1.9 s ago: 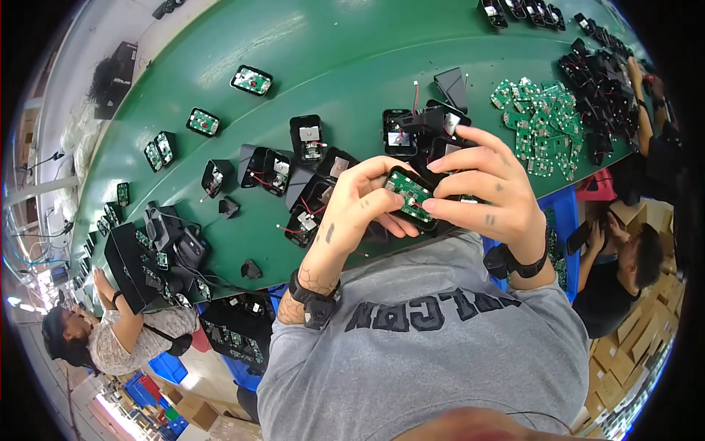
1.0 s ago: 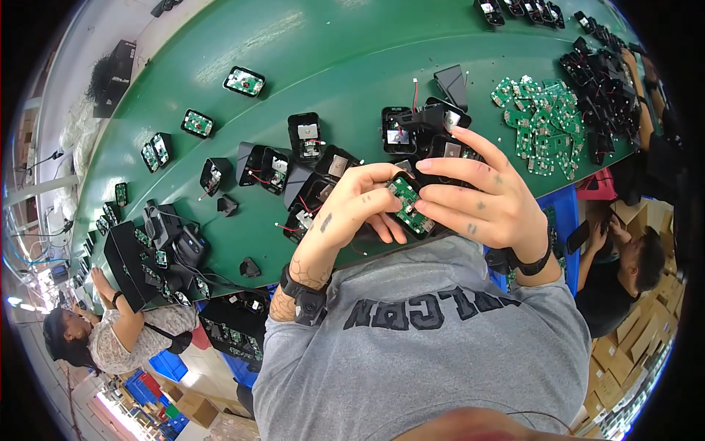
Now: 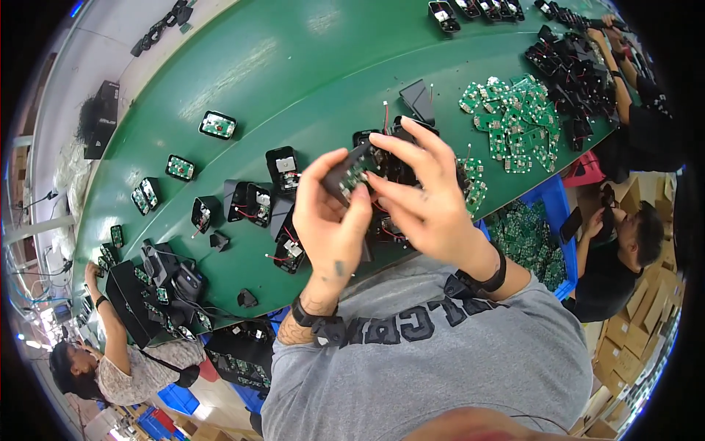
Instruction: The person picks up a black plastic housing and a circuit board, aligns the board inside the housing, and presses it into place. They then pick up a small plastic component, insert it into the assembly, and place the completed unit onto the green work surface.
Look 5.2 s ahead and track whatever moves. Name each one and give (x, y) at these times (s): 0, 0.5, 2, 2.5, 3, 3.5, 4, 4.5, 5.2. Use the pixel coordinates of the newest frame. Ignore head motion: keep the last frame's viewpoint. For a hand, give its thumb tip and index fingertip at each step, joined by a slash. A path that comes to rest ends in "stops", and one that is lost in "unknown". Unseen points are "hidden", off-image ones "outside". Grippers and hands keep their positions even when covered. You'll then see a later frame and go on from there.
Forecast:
black housing with green circuit board: (352, 174) (256, 97) (229, 108) stops
black plastic housing: (283, 168) (283, 168) (374, 195) (379, 192) (385, 196) (391, 194) (382, 182) (379, 193) (378, 195)
green circuit board: hidden hidden (400, 188) (388, 192) (388, 194) (392, 194) (386, 183) (380, 194) hidden
left hand: (363, 184)/(338, 149) (256, 99)/(244, 79) (378, 187)/(373, 164) (373, 184)/(370, 156) (384, 203)/(371, 150) (391, 210)/(380, 156) (392, 198)/(371, 149) (380, 202)/(364, 156) (382, 208)/(360, 152)
right hand: (393, 199)/(376, 181) (468, 111)/(480, 81) (406, 228)/(403, 166) (407, 225)/(394, 174) (418, 218)/(396, 188) (405, 198)/(393, 159) (411, 191)/(409, 179) (420, 208)/(410, 205) (402, 209)/(408, 205)

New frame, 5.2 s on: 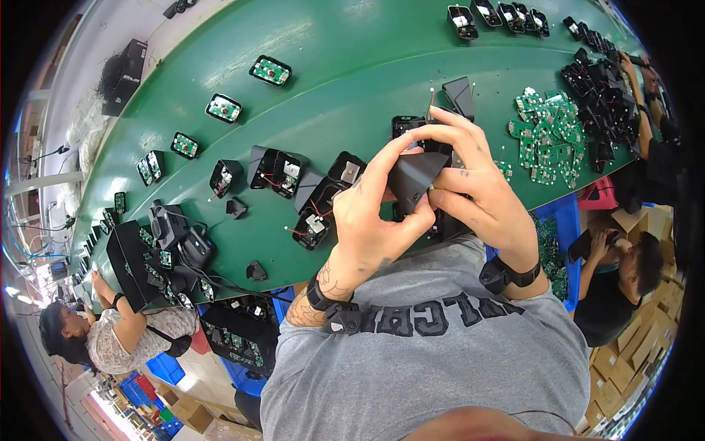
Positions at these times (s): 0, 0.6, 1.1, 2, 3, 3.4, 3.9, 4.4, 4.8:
black plastic housing: (415, 180) (419, 184) (415, 184) (411, 184) (424, 191) (415, 171) (389, 142) (293, 70) (282, 68)
green circuit board: hidden hidden hidden (423, 191) (424, 191) (428, 178) (391, 147) (292, 72) (282, 68)
left hand: (415, 194)/(405, 133) (426, 201)/(409, 135) (420, 200)/(405, 139) (420, 201)/(401, 140) (417, 188)/(428, 152) (418, 183)/(395, 119) (405, 152)/(364, 93) (290, 66)/(285, 51) (401, 64)/(379, 64)
right hand: (437, 197)/(442, 195) (441, 205)/(448, 205) (438, 202)/(438, 200) (441, 200)/(443, 200) (461, 208)/(456, 197) (450, 176)/(453, 167) (420, 179)/(420, 154) (523, 134)/(522, 120) (516, 131)/(518, 121)

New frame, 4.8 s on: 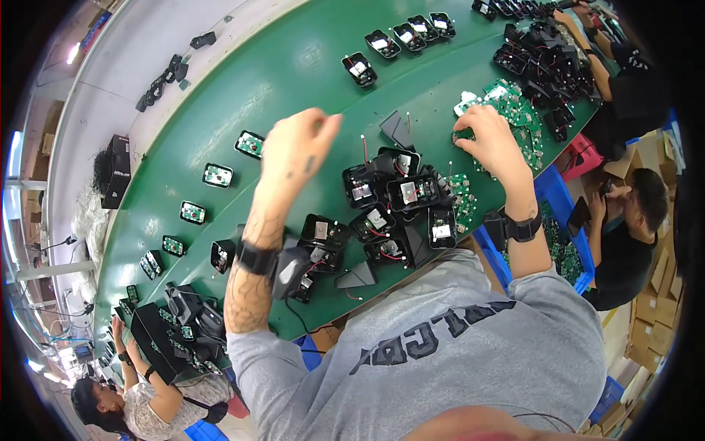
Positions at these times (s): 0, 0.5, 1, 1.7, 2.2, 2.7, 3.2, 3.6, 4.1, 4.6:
black plastic housing: (359, 69) (359, 69) (360, 75) (329, 204) (343, 222) (317, 258) (289, 298) (305, 308) (369, 283) (396, 238)
green circuit board: hidden (455, 125) (449, 116) (407, 179) (375, 211) (353, 220) (332, 251) (352, 255) (393, 238) (377, 230)
left hand: (335, 121)/(320, 125) (396, 113)/(378, 108) (356, 73)/(339, 62) (349, 181)/(333, 152) (363, 193)/(338, 159) (330, 226)/(313, 184) (350, 273)/(303, 206) (353, 284)/(322, 213) (384, 260)/(350, 208) (378, 238)/(351, 197)
right hand: (464, 139)/(463, 128) (462, 137)/(460, 133) (455, 138)/(455, 129) (421, 217)/(416, 179) (403, 239)/(387, 204) (383, 242)/(352, 221) (364, 277)/(333, 260) (368, 271)/(346, 260) (390, 246)/(377, 190) (372, 242)/(369, 195)

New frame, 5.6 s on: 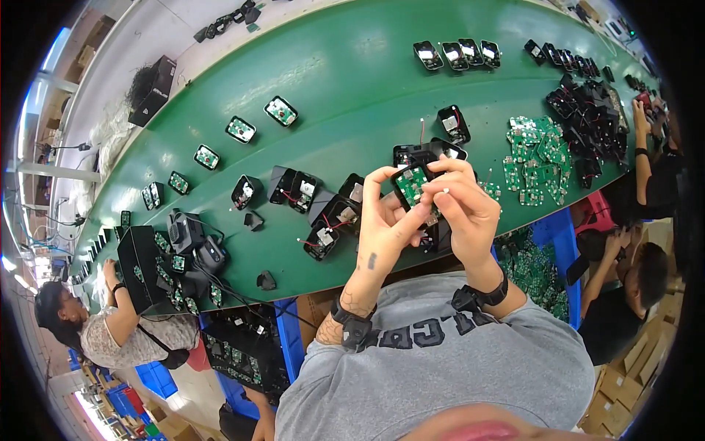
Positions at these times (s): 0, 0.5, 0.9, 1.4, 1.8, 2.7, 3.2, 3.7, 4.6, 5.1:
black plastic housing: (412, 186) (405, 200) (402, 205) (403, 204) (406, 211) (416, 208) (404, 197) (420, 196) (356, 79) (311, 90)
green circuit board: (413, 186) (407, 205) (412, 211) (415, 209) (408, 211) (416, 208) (416, 199) (429, 202) (355, 79) (311, 90)
black plastic housing: (427, 55) (427, 55) (427, 55) (427, 55) (427, 55) (427, 55) (427, 55) (427, 55) (427, 55) (408, 59)
left hand: (424, 202)/(396, 164) (408, 211)/(389, 178) (409, 216)/(387, 183) (410, 217)/(388, 186) (407, 219)/(392, 185) (408, 215)/(409, 188) (411, 209)/(384, 178) (412, 215)/(388, 180) (305, 84)/(302, 71) (396, 62)/(384, 51)
right hand: (434, 197)/(426, 192) (431, 220)/(431, 220) (429, 221)/(430, 218) (428, 218)/(428, 214) (425, 223)/(433, 208) (440, 224)/(436, 219) (423, 202)/(426, 195) (429, 212)/(429, 200) (514, 185)/(522, 177) (505, 182)/(514, 168)

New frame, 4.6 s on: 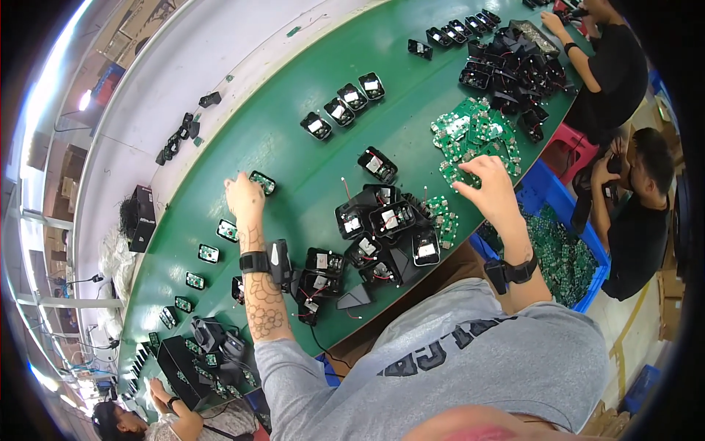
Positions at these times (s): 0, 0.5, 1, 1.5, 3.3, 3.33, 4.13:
black plastic housing: (262, 183) (237, 206) stops
green circuit board: (262, 183) (232, 211) stops
black plastic housing: (316, 126) (314, 127) (291, 199) (344, 256) (361, 257) (360, 257) (355, 254)
green circuit board: hidden hidden (458, 174) (382, 233) (367, 255) (366, 255) (362, 251)
left hand: (252, 181)/(246, 170) (317, 125)/(304, 119) (307, 188)/(308, 166) (355, 250)/(347, 225) (383, 270)/(339, 224) (383, 270)/(339, 223) (371, 264)/(342, 224)
right hand: (461, 184)/(466, 171) (454, 185)/(454, 168) (458, 172)/(455, 160) (385, 215)/(375, 207) (373, 241)/(354, 229) stops

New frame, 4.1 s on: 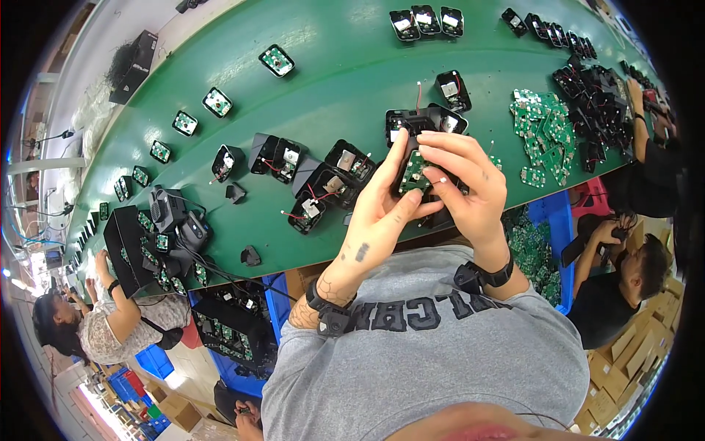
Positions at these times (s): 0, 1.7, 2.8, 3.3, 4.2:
black plastic housing: (414, 172) (397, 159) (409, 156) (405, 161) (413, 169)
green circuit board: (418, 173) (397, 160) (416, 159) (420, 166) hidden
left hand: (421, 192)/(402, 132) (401, 176)/(380, 130) (410, 172)/(393, 135) (414, 179)/(396, 140) (418, 185)/(409, 149)
right hand: (430, 169)/(428, 149) (412, 191)/(417, 166) (438, 170)/(442, 165) (432, 177)/(438, 172) (436, 185)/(443, 178)

